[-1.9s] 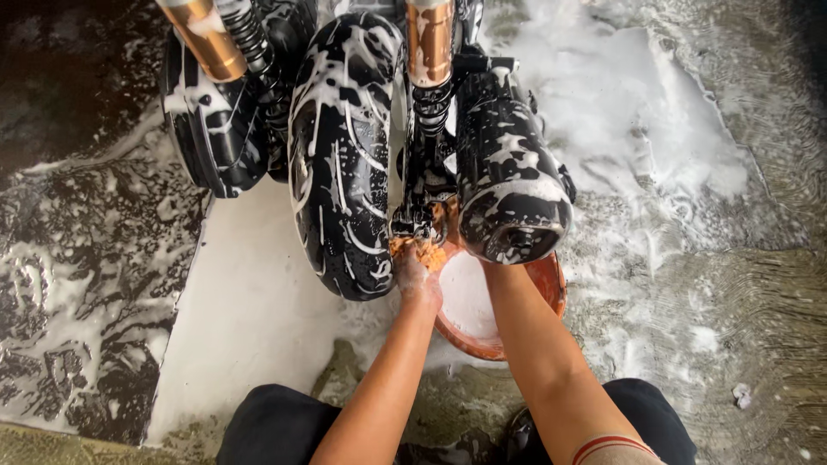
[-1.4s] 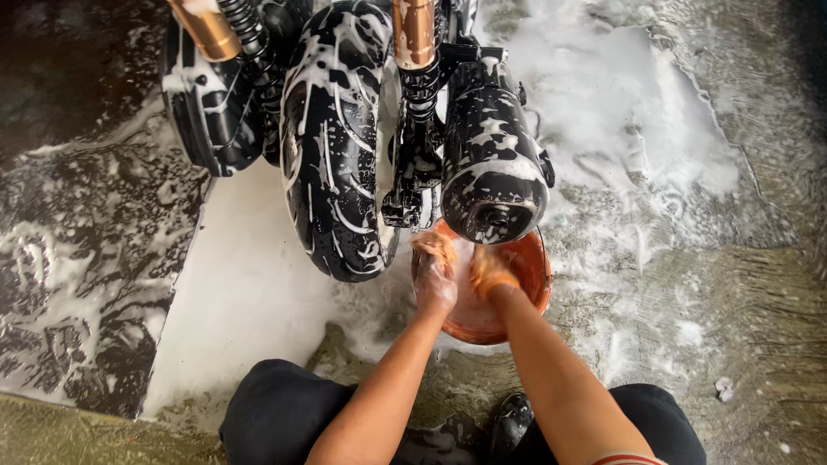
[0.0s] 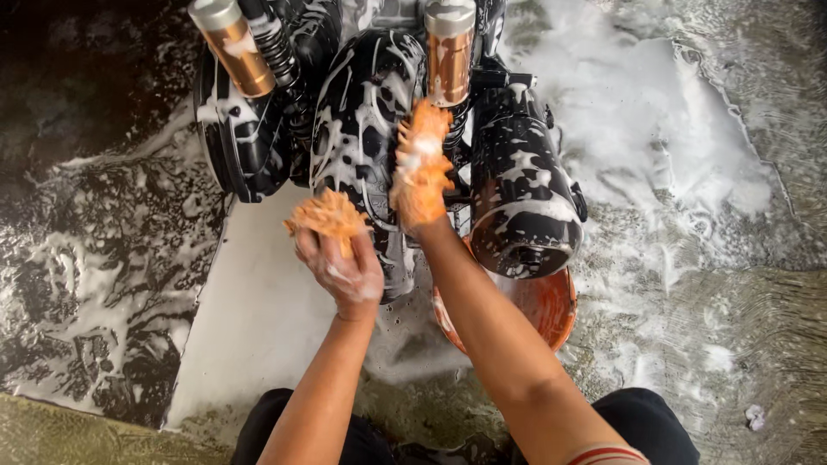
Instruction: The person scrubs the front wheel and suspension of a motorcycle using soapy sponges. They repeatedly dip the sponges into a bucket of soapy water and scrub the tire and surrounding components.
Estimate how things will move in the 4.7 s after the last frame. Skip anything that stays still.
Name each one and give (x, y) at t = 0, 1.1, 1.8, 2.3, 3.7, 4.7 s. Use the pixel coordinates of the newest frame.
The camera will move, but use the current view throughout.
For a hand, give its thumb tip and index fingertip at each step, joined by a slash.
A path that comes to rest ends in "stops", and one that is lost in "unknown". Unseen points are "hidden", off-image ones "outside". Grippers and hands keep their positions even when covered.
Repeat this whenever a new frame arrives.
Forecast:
bunched orange chenille sponge: (327, 217) (323, 155) (333, 138) (374, 155) (367, 193) (347, 187)
orange wash mitt: (421, 161) (403, 269) (418, 204) (434, 262) (460, 301) (480, 311)
black motorcycle wheel: (367, 165) (372, 164) (375, 164) (379, 178) stops
left hand: (356, 223)/(338, 204) (340, 181)/(329, 167) (355, 149)/(344, 124) (396, 175)/(383, 147) (391, 211)/(380, 184) (359, 201)/(352, 179)
right hand: (407, 169)/(418, 135) (411, 205)/(391, 198) (409, 196)/(410, 175) (436, 208)/(433, 193) (440, 298)/(437, 288) (452, 278)/(446, 272)

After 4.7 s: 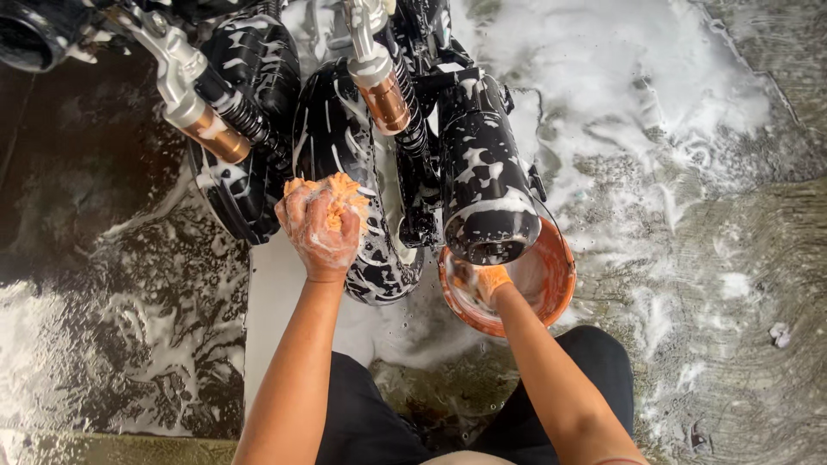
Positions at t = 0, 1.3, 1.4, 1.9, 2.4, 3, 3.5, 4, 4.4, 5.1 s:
bunched orange chenille sponge: (328, 200) (335, 204) (335, 203) (336, 207) (337, 206) (339, 216) (337, 199) (342, 238) (333, 210) (340, 240)
orange wash mitt: (488, 278) (415, 196) (408, 177) (415, 201) (422, 219) (416, 208) (419, 230) (432, 257) (409, 205) (415, 203)
left hand: (342, 209)/(330, 192) (354, 214)/(339, 199) (353, 213)/(341, 198) (356, 216)/(340, 200) (356, 215)/(342, 198) (356, 225)/(343, 211) (342, 203)/(324, 193) (350, 235)/(332, 228) (342, 209)/(322, 204) (354, 240)/(331, 228)
right hand: (455, 254)/(450, 248) (412, 160)/(399, 145) (417, 157)/(400, 141) (416, 169)/(397, 161) (393, 185)/(390, 198) (403, 199)/(402, 178) (380, 220)/(393, 184) (403, 252)/(399, 217) (396, 181)/(392, 154) (374, 198)/(381, 148)

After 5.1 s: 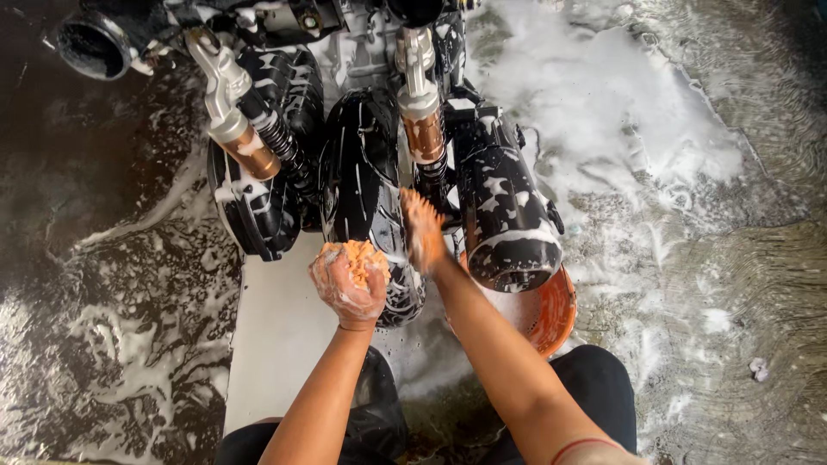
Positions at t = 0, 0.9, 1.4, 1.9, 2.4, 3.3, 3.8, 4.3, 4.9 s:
bunched orange chenille sponge: (355, 262) (356, 252) (360, 266) (361, 270) (341, 214) (331, 223) (335, 234) (338, 235) (335, 225)
orange wash mitt: (421, 229) (415, 229) (425, 267) (417, 273) (400, 205) (388, 191) (511, 303) (476, 311) (372, 167)
left hand: (368, 263)/(347, 250) (365, 250)/(346, 244) (369, 264)/(349, 256) (371, 271)/(347, 260) (368, 237)/(345, 210) (340, 232)/(328, 216) (376, 233)/(325, 225) (379, 234)/(331, 224) (358, 238)/(337, 224)
right hand: (381, 221)/(391, 174) (408, 212)/(405, 191) (393, 251)/(398, 209) (408, 242)/(409, 217) (404, 213)/(404, 179) (385, 188)/(372, 166) (483, 292)/(493, 289) (460, 288)/(455, 281) (383, 148)/(344, 145)

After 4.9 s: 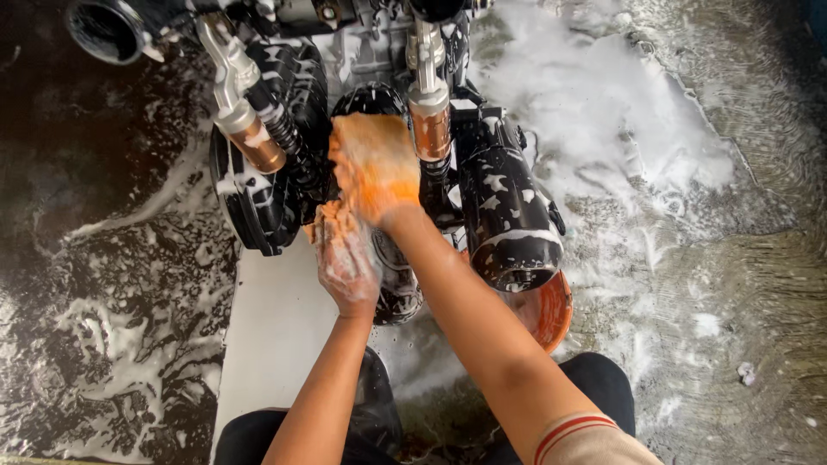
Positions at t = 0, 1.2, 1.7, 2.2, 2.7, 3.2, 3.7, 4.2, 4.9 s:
bunched orange chenille sponge: (336, 222) hidden (479, 311) (341, 200) (337, 171) (341, 201) (342, 216) (343, 223) (347, 234)
orange wash mitt: (376, 165) (536, 309) (521, 321) (405, 234) (412, 199) (418, 228) (423, 256) (419, 201) (439, 294)
left hand: (359, 235)/(338, 221) (487, 301)/(480, 291) (492, 312)/(479, 309) (365, 216)/(347, 193) (368, 177)/(333, 162) (369, 213)/(342, 185) (372, 222)/(344, 195) (374, 231)/(347, 207) (376, 240)/(349, 217)
right hand: (388, 147)/(349, 142) (505, 291)/(510, 280) (495, 317)/(492, 311) (400, 209)/(403, 181) (419, 190)/(408, 165) (415, 212)/(396, 188) (431, 204)/(412, 185) (408, 186)/(418, 156) (401, 290)/(404, 261)

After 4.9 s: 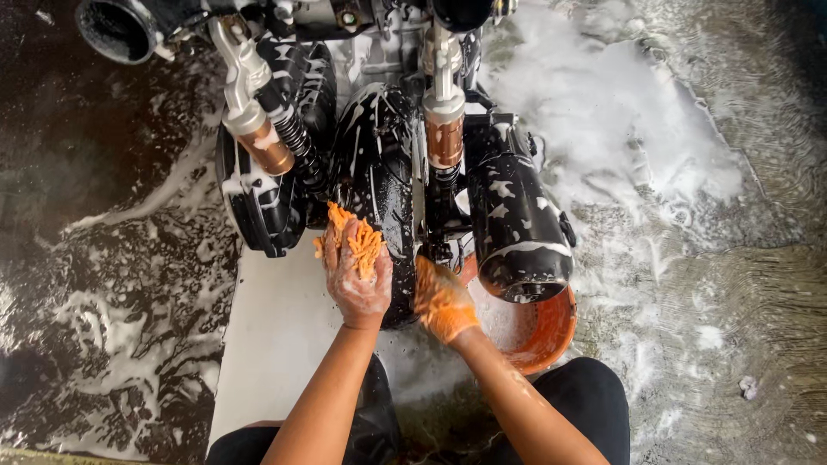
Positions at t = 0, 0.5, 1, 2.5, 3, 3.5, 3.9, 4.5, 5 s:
bunched orange chenille sponge: (353, 239) (353, 239) (354, 260) (351, 224) (353, 236) (353, 243) (355, 248) (351, 233) (353, 271)
orange wash mitt: (442, 300) (435, 224) (437, 237) (431, 225) (428, 226) (428, 215) (440, 258) (429, 275) (423, 245)
left hand: (382, 246)/(355, 221) (382, 246)/(354, 220) (383, 262)/(353, 237) (379, 234)/(358, 204) (381, 248)/(358, 217) (385, 254)/(359, 224) (386, 260)/(360, 229) (379, 239)/(350, 211) (382, 278)/(347, 250)
right hand: (404, 295)/(407, 265) (420, 197)/(421, 180) (427, 196)/(422, 188) (439, 198)/(423, 178) (412, 209)/(411, 181) (425, 214)/(417, 180) (427, 260)/(424, 238) (411, 230)/(414, 216) (401, 243)/(406, 223)

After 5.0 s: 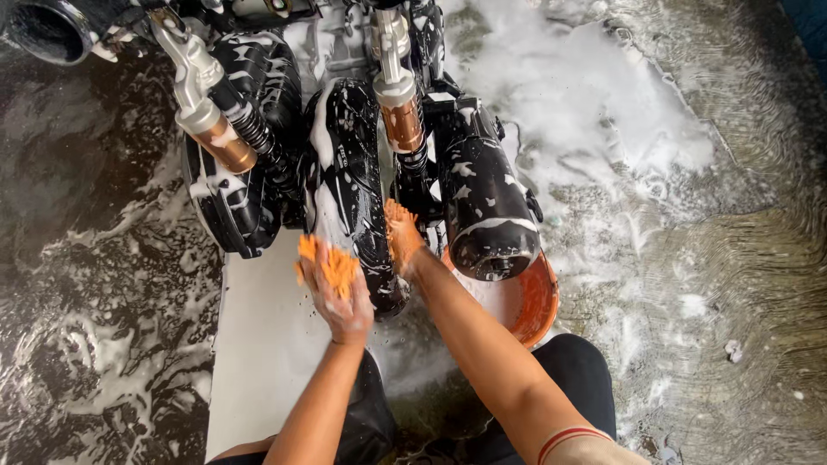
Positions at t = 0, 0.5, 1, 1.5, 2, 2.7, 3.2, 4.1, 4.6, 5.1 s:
bunched orange chenille sponge: (328, 264) (325, 247) (331, 269) (333, 273) (325, 235) (328, 236) (322, 206) (335, 275) (324, 239) (312, 192)
orange wash mitt: (403, 236) (412, 211) (407, 215) (409, 217) (411, 228) (401, 248) (409, 275) (412, 216) (410, 218) (477, 295)
left hand: (358, 269)/(320, 243) (354, 250)/(317, 226) (360, 272)/(321, 248) (366, 280)/(328, 254) (356, 242)/(322, 217) (360, 242)/(329, 223) (354, 223)/(313, 201) (366, 274)/(329, 258) (355, 241)/(314, 221) (339, 200)/(305, 175)
right hand: (380, 235)/(385, 216) (385, 197)/(393, 175) (385, 230)/(386, 211) (388, 226)/(389, 212) (387, 225)/(389, 215) (382, 259)/(379, 237) (384, 250)/(393, 202) (397, 224)/(395, 182) (399, 230)/(392, 193) (453, 295)/(456, 264)

